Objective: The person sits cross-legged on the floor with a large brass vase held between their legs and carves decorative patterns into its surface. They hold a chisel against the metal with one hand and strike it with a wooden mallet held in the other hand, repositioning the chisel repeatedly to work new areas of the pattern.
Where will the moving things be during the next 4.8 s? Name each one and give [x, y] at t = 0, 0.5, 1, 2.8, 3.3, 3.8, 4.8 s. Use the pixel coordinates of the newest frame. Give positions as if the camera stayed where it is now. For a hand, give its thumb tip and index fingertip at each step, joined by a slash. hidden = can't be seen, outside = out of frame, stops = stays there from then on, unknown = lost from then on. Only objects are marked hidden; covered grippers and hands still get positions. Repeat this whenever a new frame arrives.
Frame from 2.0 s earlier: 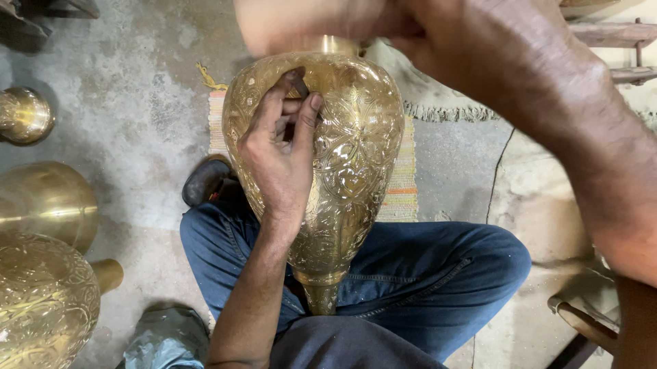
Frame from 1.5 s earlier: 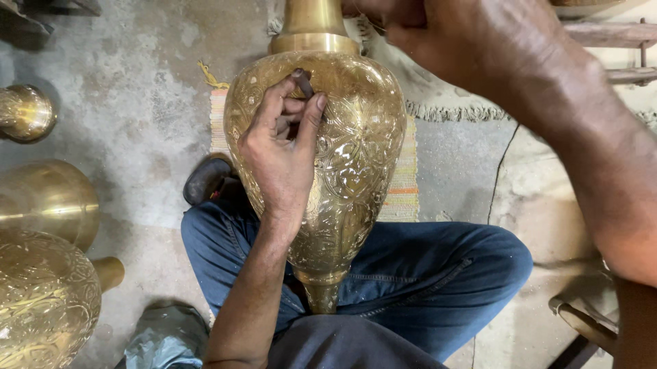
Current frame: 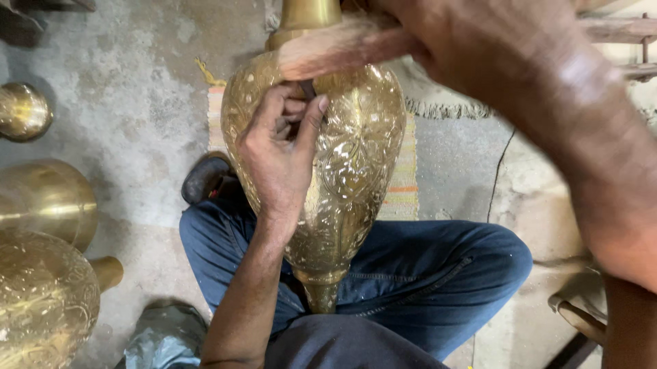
wooden mallet stick: hidden [381, 11] [369, 46] hidden [402, 20] [374, 22] hidden

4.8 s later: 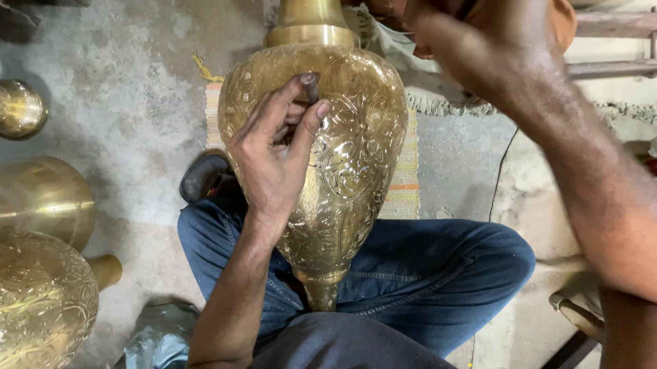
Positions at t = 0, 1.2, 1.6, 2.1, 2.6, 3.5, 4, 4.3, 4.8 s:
small metal chisel: [312, 93] [318, 93] [318, 99] [322, 96] [323, 98] [321, 102] [176, 105] [224, 123] [209, 97]
wooden mallet stick: hidden [441, 23] [389, 58] [395, 63] [393, 67] [408, 81] [459, 67] [437, 79] [422, 76]
left hand: [320, 108]/[306, 87] [324, 114]/[314, 90] [325, 114]/[316, 90] [327, 113]/[318, 88] [327, 115]/[319, 92] [324, 116]/[319, 91] [201, 107]/[179, 85] [233, 112]/[228, 95] [218, 84]/[221, 73]

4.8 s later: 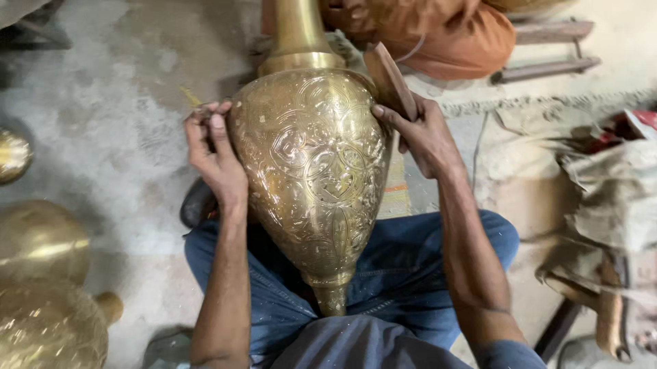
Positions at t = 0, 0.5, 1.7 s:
small metal chisel: [208, 125] [311, 115] [329, 121]
wooden mallet stick: [394, 90] [402, 92] [397, 65]
left hand: [217, 112]/[217, 102] [312, 127]/[301, 108] [331, 134]/[323, 116]
right hand: [373, 106]/[381, 111] [400, 120]/[414, 96] [408, 92]/[416, 71]

